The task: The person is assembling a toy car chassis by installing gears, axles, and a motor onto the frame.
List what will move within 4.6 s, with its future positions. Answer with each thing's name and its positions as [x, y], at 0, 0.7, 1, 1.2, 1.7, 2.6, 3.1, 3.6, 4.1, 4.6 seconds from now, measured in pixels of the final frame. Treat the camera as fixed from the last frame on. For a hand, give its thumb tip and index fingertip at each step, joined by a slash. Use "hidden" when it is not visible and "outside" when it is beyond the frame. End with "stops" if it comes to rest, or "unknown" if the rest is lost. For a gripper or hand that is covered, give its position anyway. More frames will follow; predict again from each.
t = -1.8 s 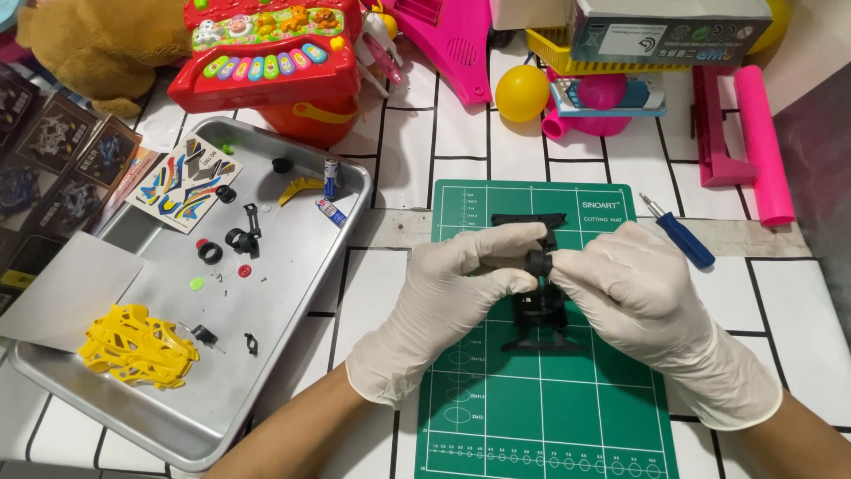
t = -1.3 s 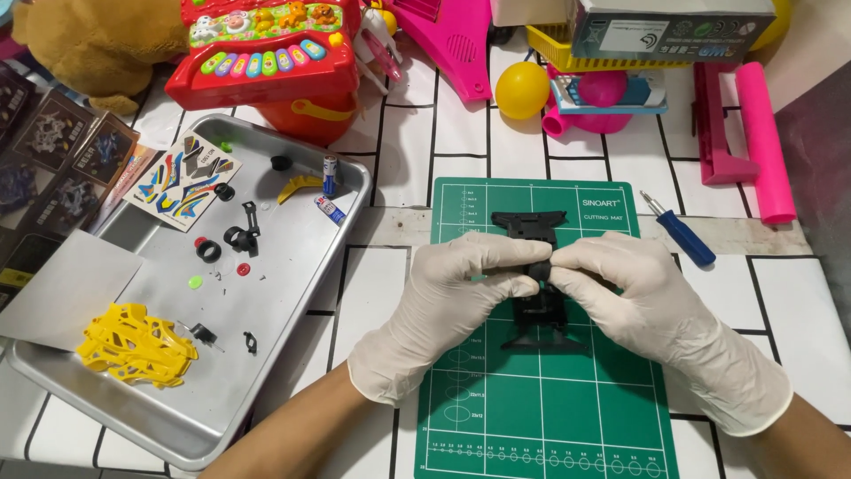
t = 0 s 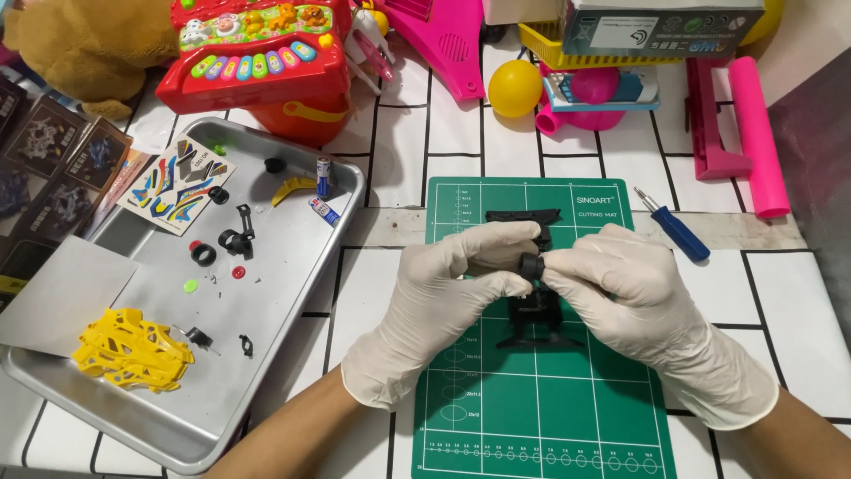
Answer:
black wheel with metal axle: [532, 266] [531, 272] [530, 274] [530, 277] [532, 279] [533, 284] [531, 285] [533, 286] [532, 285] [534, 264]
left hand: [531, 293]/[531, 230] [524, 288]/[527, 256] [523, 290]/[529, 258] [526, 296]/[529, 259] [518, 301]/[524, 262] [528, 304]/[528, 268] [528, 304]/[530, 270] [531, 310]/[532, 271] [533, 298]/[532, 268] [534, 281]/[533, 248]
right hand: [543, 273]/[540, 269] [538, 278]/[541, 279] [540, 279]/[539, 277] [540, 279]/[539, 277] [541, 283]/[540, 280] [541, 284]/[543, 287] [541, 285]/[542, 289] [541, 286]/[545, 291] [538, 284]/[538, 285] [545, 273]/[547, 269]

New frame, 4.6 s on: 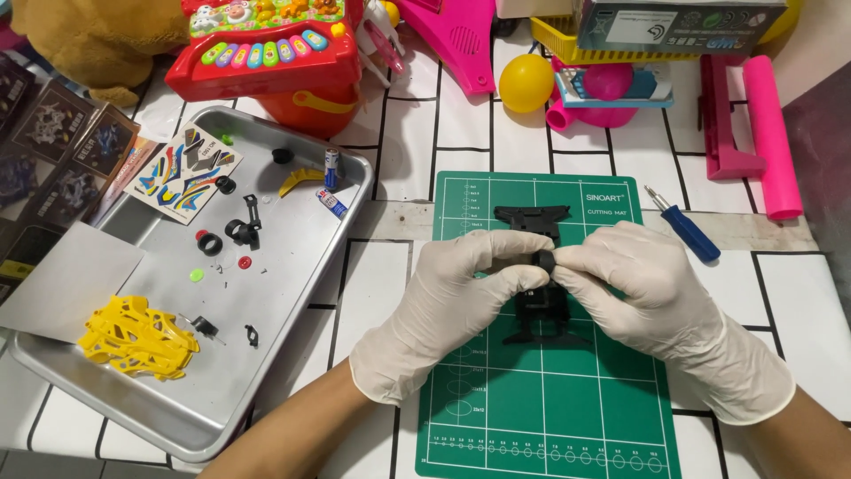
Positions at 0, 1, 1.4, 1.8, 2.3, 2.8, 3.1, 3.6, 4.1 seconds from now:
black wheel with metal axle: [544, 261] [551, 258] [548, 257] [534, 240] [534, 246] [550, 256] [563, 246] [586, 214] [605, 205]
left hand: [544, 278]/[543, 244] [540, 272]/[554, 240] [545, 273]/[556, 236] [527, 255]/[539, 215] [529, 258]/[541, 223] [546, 278]/[552, 235] [535, 266]/[544, 225] [296, 196]/[290, 225] [280, 166]/[281, 148]
right hand: [554, 269]/[556, 265] [560, 263]/[563, 264] [560, 259]/[565, 262] [568, 245]/[571, 242] [558, 253]/[568, 245] [559, 259]/[563, 250] [575, 239]/[579, 239] [598, 213]/[585, 204] [608, 205]/[602, 200]

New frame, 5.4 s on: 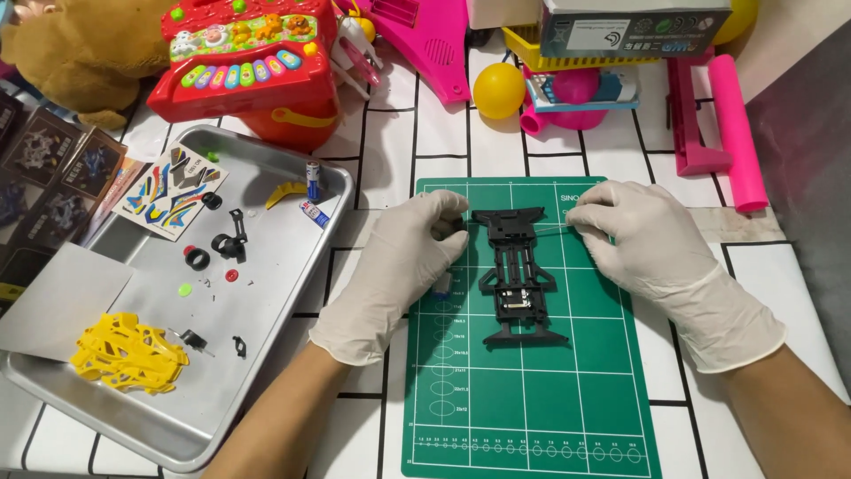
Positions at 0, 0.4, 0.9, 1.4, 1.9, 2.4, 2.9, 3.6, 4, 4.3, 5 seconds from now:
black wheel with metal axle: [566, 226] [562, 227] [559, 227] [558, 235] [553, 236] [555, 237] [565, 236] [556, 237] [548, 240] stops
black wheel hub: [459, 224] [469, 232] [475, 235] stops
left hand: [462, 238]/[472, 210] [475, 245]/[482, 217] [479, 250]/[488, 223] stops
right hand: [576, 226]/[569, 222] [574, 231]/[566, 224] [572, 232]/[562, 223] [571, 235]/[558, 231] [564, 238]/[556, 232] [550, 249]/[547, 226] [567, 251]/[554, 223] [558, 249]/[548, 223] [549, 253]/[541, 227] stops

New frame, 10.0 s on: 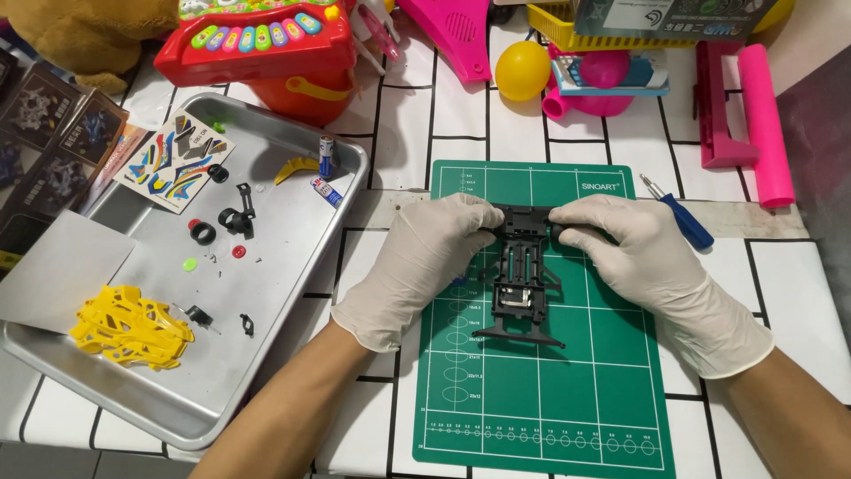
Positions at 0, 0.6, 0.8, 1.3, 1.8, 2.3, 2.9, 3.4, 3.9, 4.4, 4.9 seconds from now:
black wheel with metal axle: [557, 230] [553, 232] [552, 230] [554, 230] [559, 218] [565, 216] [564, 221] [563, 224] [564, 218] [564, 220] [574, 217]
black wheel hub: [493, 230] [492, 229] [491, 229] [492, 227] [491, 213] [497, 207] [498, 214] [497, 215] [497, 215] [495, 214] [508, 212]
left hand: [487, 240]/[498, 218] [486, 235]/[501, 219] [484, 236]/[501, 221] [487, 237]/[499, 216] [508, 221]/[485, 189] [508, 217]/[503, 206] [504, 221]/[505, 212] [506, 221]/[507, 221] [499, 225]/[505, 216] [499, 221]/[504, 218] [510, 222]/[513, 212]
right hand: [561, 233]/[553, 215] [562, 231]/[551, 223] [563, 230]/[550, 221] [564, 230]/[552, 215] [561, 227]/[560, 202] [563, 224]/[557, 207] [564, 227]/[557, 210] [561, 232]/[556, 211] [563, 228]/[558, 210] [560, 233]/[556, 210] [570, 221]/[556, 179]

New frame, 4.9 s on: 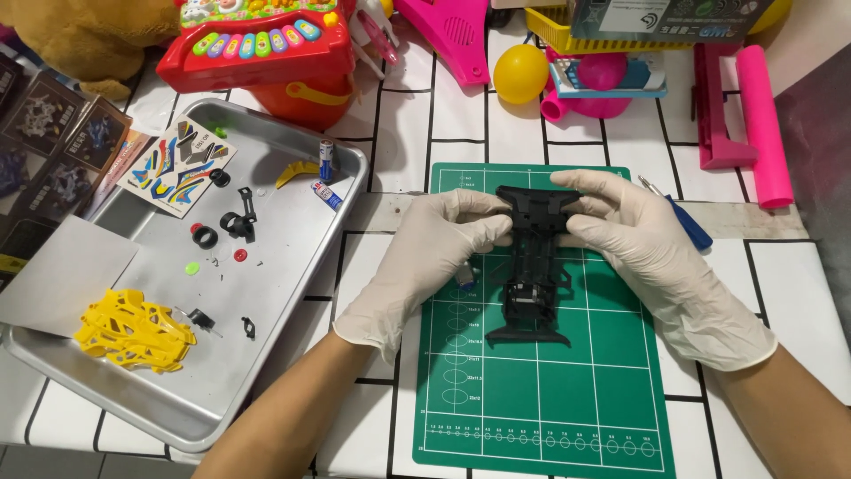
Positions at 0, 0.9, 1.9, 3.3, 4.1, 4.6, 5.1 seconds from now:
black toy car chassis: [533, 266] [551, 291] [555, 292] stops
black wheel hub: [505, 214] [524, 239] [525, 243] stops
black rubber tire: [230, 221] [230, 221] [227, 218] [478, 226] [514, 240] [521, 241] [522, 244]
left hand: [507, 224]/[511, 215] [523, 252]/[526, 230] [345, 166]/[307, 190] [490, 240]/[516, 200] [523, 265]/[518, 221] stops
right hand: [567, 223]/[554, 181] [533, 247]/[541, 202] [538, 246]/[538, 211] [533, 255]/[538, 211] [527, 250]/[536, 195] stops

